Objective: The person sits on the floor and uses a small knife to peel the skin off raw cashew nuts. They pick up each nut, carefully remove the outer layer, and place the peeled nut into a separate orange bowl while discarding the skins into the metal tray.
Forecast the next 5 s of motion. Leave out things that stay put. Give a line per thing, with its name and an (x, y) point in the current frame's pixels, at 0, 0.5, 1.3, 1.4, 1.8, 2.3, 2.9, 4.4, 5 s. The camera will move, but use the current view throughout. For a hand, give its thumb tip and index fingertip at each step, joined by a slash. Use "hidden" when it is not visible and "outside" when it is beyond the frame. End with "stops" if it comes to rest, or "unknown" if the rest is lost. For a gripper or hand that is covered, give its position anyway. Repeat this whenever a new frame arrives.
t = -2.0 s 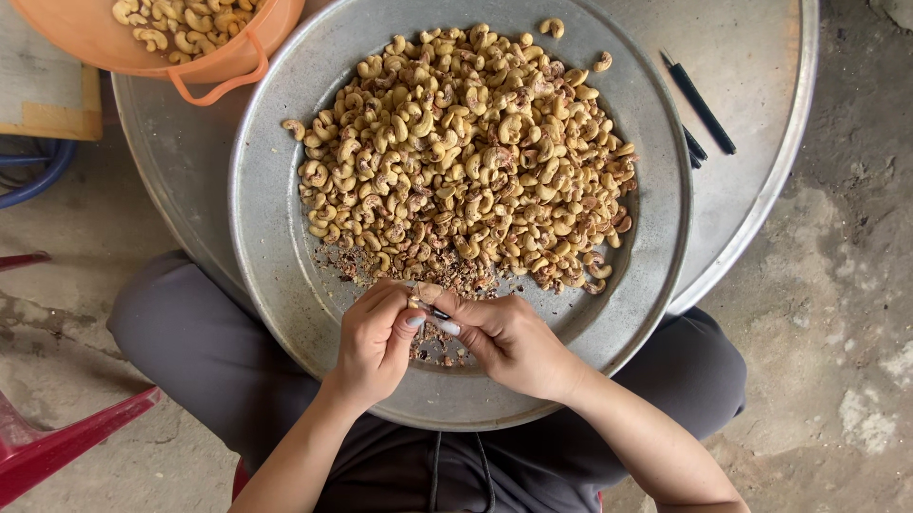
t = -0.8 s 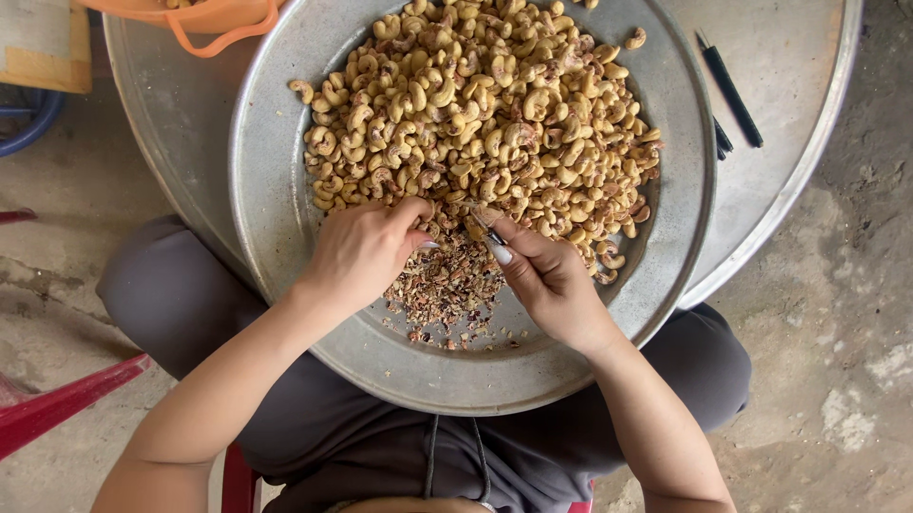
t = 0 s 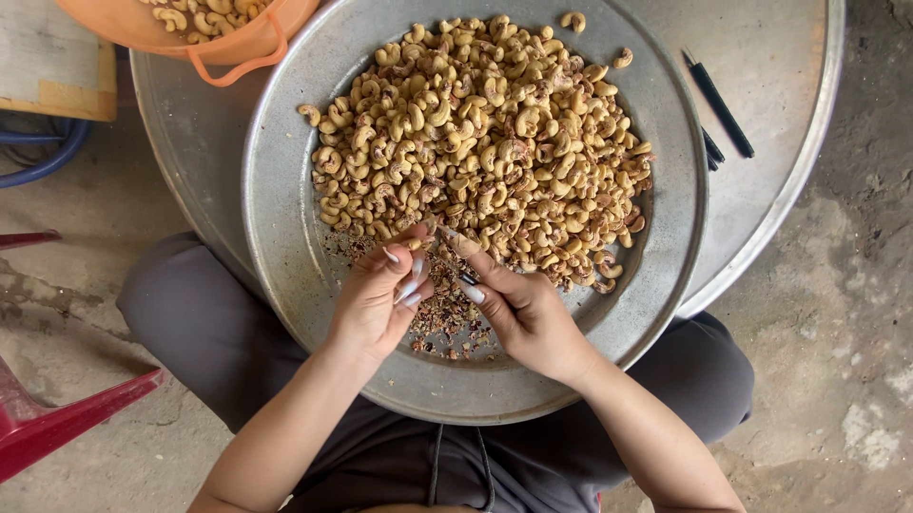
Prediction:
small black-handled peeling knife: (465, 276) (457, 271) (451, 285) (450, 285) (450, 284) (453, 293) (448, 287) (449, 280) (452, 280)
raw cashew nut: (412, 245) (437, 270) (435, 279) (434, 275) (434, 276) (431, 276) (431, 280) (434, 275) (431, 261)
left hand: (402, 243)/(430, 235) (424, 259)/(451, 251) (442, 281)/(442, 272) (440, 277)/(443, 271) (433, 273)/(443, 272) (439, 274)/(440, 272) (445, 285)/(439, 281) (437, 278)/(450, 264) (445, 274)/(450, 274)
right hand: (470, 287)/(451, 240) (472, 286)/(450, 246) (477, 299)/(451, 259) (475, 299)/(448, 257) (478, 296)/(447, 257) (469, 301)/(442, 259) (481, 298)/(443, 263) (472, 300)/(446, 258) (472, 293)/(447, 251)

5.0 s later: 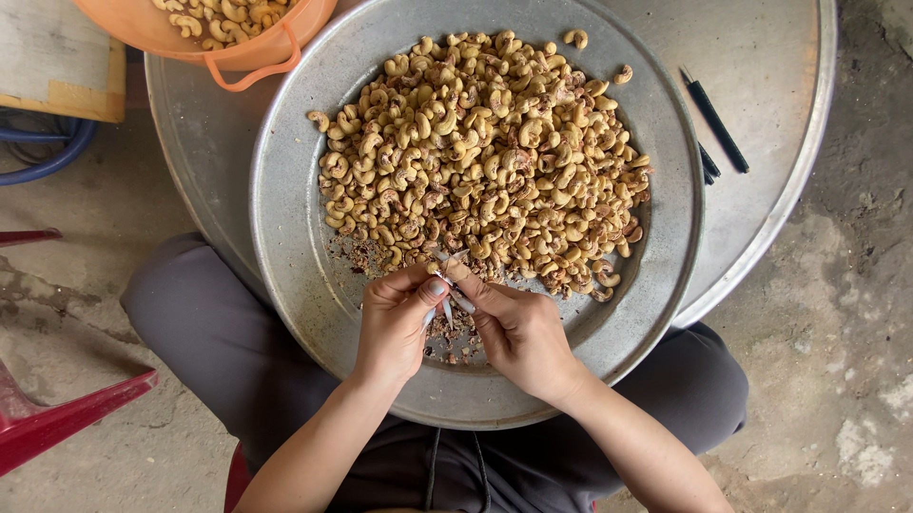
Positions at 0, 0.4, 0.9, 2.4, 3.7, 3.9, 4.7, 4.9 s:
small black-handled peeling knife: (455, 286) (454, 291) (453, 290) (456, 305) (487, 269) (459, 295) stops
raw cashew nut: (434, 268) (428, 272) (433, 281) (429, 292) (434, 272) (436, 281) stops
left hand: (447, 281)/(452, 280) (447, 284)/(446, 298) (449, 284)/(441, 304) (451, 299)/(439, 310) (447, 282)/(458, 270) (448, 286)/(454, 282) (443, 278)/(444, 285) (444, 281)/(441, 288)
right hand: (474, 299)/(451, 258) (468, 307)/(448, 263) (476, 306)/(450, 268) (470, 311)/(440, 275) (497, 286)/(478, 250) (474, 303)/(451, 269) stops

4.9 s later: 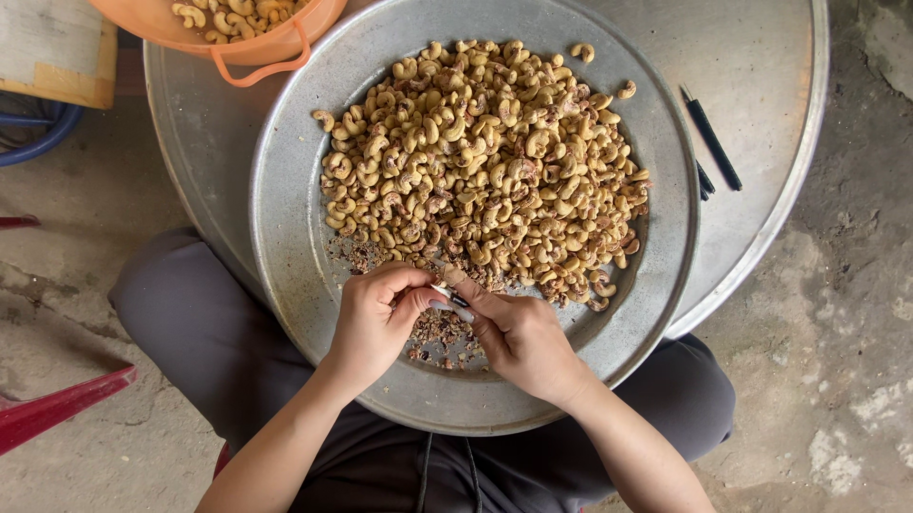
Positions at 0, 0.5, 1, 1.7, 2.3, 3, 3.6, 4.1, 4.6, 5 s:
raw cashew nut: (439, 291) (437, 289) (434, 289) (430, 288) (414, 268) (425, 277) (432, 286) stops
left hand: (444, 286)/(440, 293) (439, 287)/(435, 294) (438, 293)/(427, 291) (428, 287)/(440, 287) (422, 276)/(434, 255) (415, 270)/(434, 276) (441, 297)/(436, 301) (449, 296)/(440, 298) (451, 297)/(441, 297) (431, 294)/(436, 298)

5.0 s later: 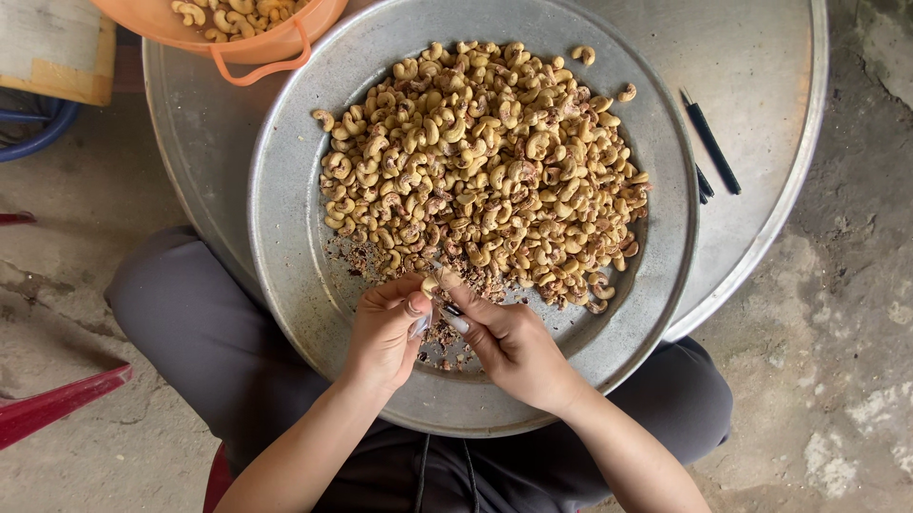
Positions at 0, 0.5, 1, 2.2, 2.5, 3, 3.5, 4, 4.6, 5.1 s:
small black-handled peeling knife: (451, 308) (460, 294) (488, 267) (461, 298) (456, 289) (463, 287) (456, 290) (455, 290) (457, 269) (454, 269)
raw cashew nut: hidden hidden (359, 192) (442, 283) (442, 282) (441, 277) (440, 283) (434, 276) (445, 277) (446, 276)
left hand: (428, 294)/(433, 298) (398, 285)/(408, 294) (357, 192)/(356, 188) (443, 286)/(448, 273) (447, 288)/(450, 277) (442, 280)/(453, 277) (447, 282)/(451, 273) (432, 269)/(455, 263) (444, 275)/(455, 276) (436, 271)/(459, 278)
right hand: (457, 321)/(439, 277) (468, 317)/(442, 268) (493, 279)/(473, 280) (472, 311)/(454, 261) (477, 304)/(453, 261) (472, 300)/(445, 266) (478, 305)/(452, 269) (463, 304)/(447, 257) (481, 301)/(460, 265) (481, 300)/(458, 263)

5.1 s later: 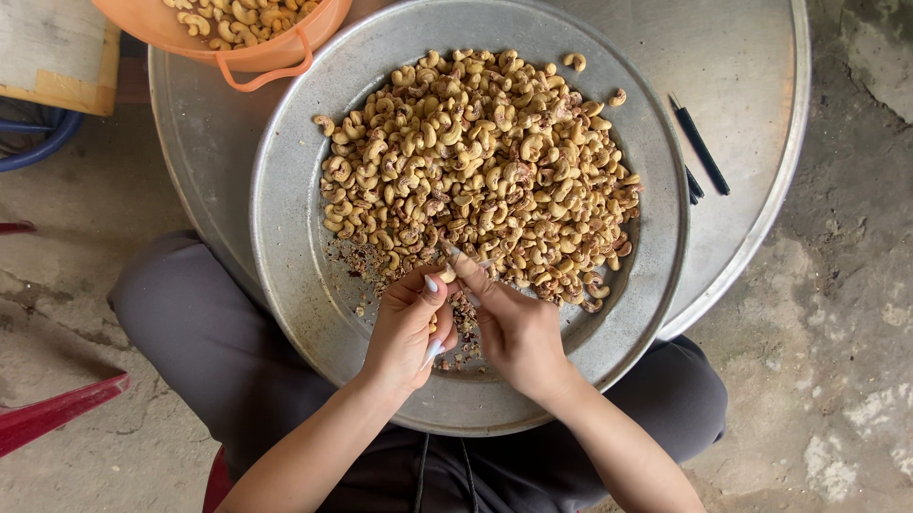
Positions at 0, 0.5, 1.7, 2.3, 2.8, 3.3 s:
small black-handled peeling knife: (455, 268) (455, 273) (529, 248) (526, 247) (528, 248) (533, 243)
left hand: (437, 270)/(459, 277) (436, 277)/(453, 279) (485, 229)/(492, 222) (468, 211)/(492, 206) (464, 213)/(487, 207) unknown
right hand: (481, 299)/(459, 262) (487, 296)/(461, 260) (538, 263)/(517, 231) (535, 261)/(512, 234) (535, 261)/(513, 234) (538, 258)/(513, 225)

